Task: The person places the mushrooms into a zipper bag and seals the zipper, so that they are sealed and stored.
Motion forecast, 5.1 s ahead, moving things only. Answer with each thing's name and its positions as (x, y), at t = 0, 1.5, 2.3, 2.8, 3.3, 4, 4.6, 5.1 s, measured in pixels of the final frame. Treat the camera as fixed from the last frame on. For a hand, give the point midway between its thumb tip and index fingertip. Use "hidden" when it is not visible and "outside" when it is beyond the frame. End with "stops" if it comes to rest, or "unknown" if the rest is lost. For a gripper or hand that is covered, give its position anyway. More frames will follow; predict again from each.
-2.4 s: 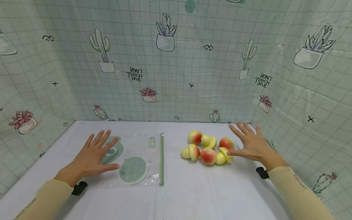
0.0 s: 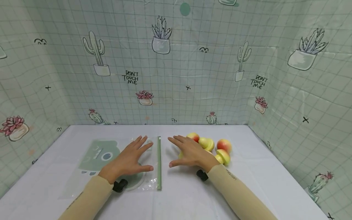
right hand: (170, 150) (160, 157) (161, 160) (162, 161) (161, 162) stops

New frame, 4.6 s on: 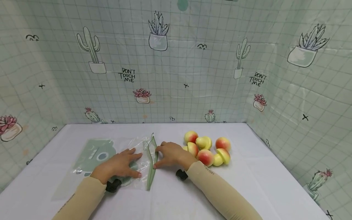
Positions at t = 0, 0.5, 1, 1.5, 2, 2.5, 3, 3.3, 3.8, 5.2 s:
left hand: (144, 164) (141, 164) (144, 160) (143, 163) (147, 157) (149, 155) (149, 156) (151, 156) (153, 156) (145, 146)

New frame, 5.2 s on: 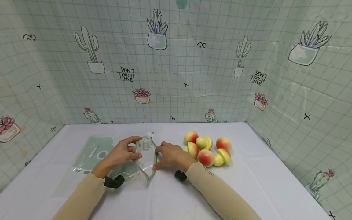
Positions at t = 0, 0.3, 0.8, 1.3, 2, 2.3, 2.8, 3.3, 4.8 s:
right hand: (156, 159) (156, 159) (156, 157) (155, 151) (173, 144) (179, 145) (186, 148) (188, 151) (185, 148)

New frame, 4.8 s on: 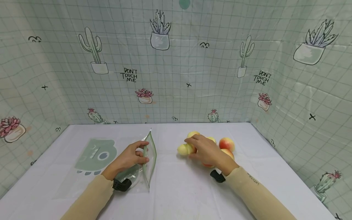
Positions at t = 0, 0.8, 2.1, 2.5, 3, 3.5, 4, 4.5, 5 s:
yellow toy mushroom with red cap: (186, 149) (173, 148) (158, 146) (155, 146) (153, 147) (150, 148) (147, 147) stops
right hand: (188, 149) (174, 147) (159, 145) (157, 146) (155, 148) (154, 147) (151, 147) stops

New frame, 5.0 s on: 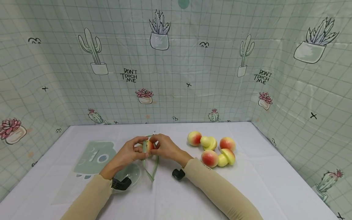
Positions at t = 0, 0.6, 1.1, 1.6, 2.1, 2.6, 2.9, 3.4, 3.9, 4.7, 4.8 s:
yellow toy mushroom with red cap: (209, 158) (209, 158) (209, 158) (209, 158) (209, 158) (209, 158) (209, 158) (209, 158) (209, 159) (203, 157) (201, 157)
right hand: (151, 147) (151, 147) (153, 145) (163, 143) (176, 142) (186, 147) (194, 150) (205, 154) (209, 158) (201, 156) (199, 156)

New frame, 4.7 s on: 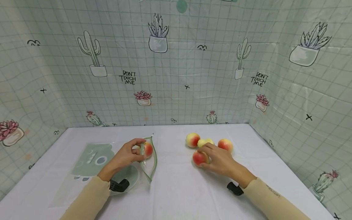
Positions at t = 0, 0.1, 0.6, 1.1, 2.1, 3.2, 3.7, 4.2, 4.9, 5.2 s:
yellow toy mushroom with red cap: (201, 159) (199, 159) (191, 156) (192, 157) (188, 157) (185, 158) (183, 156) (178, 152) (164, 148) (162, 149)
right hand: (199, 158) (197, 157) (190, 156) (191, 156) (188, 156) (185, 157) (184, 154) (177, 150) (164, 146) (161, 147)

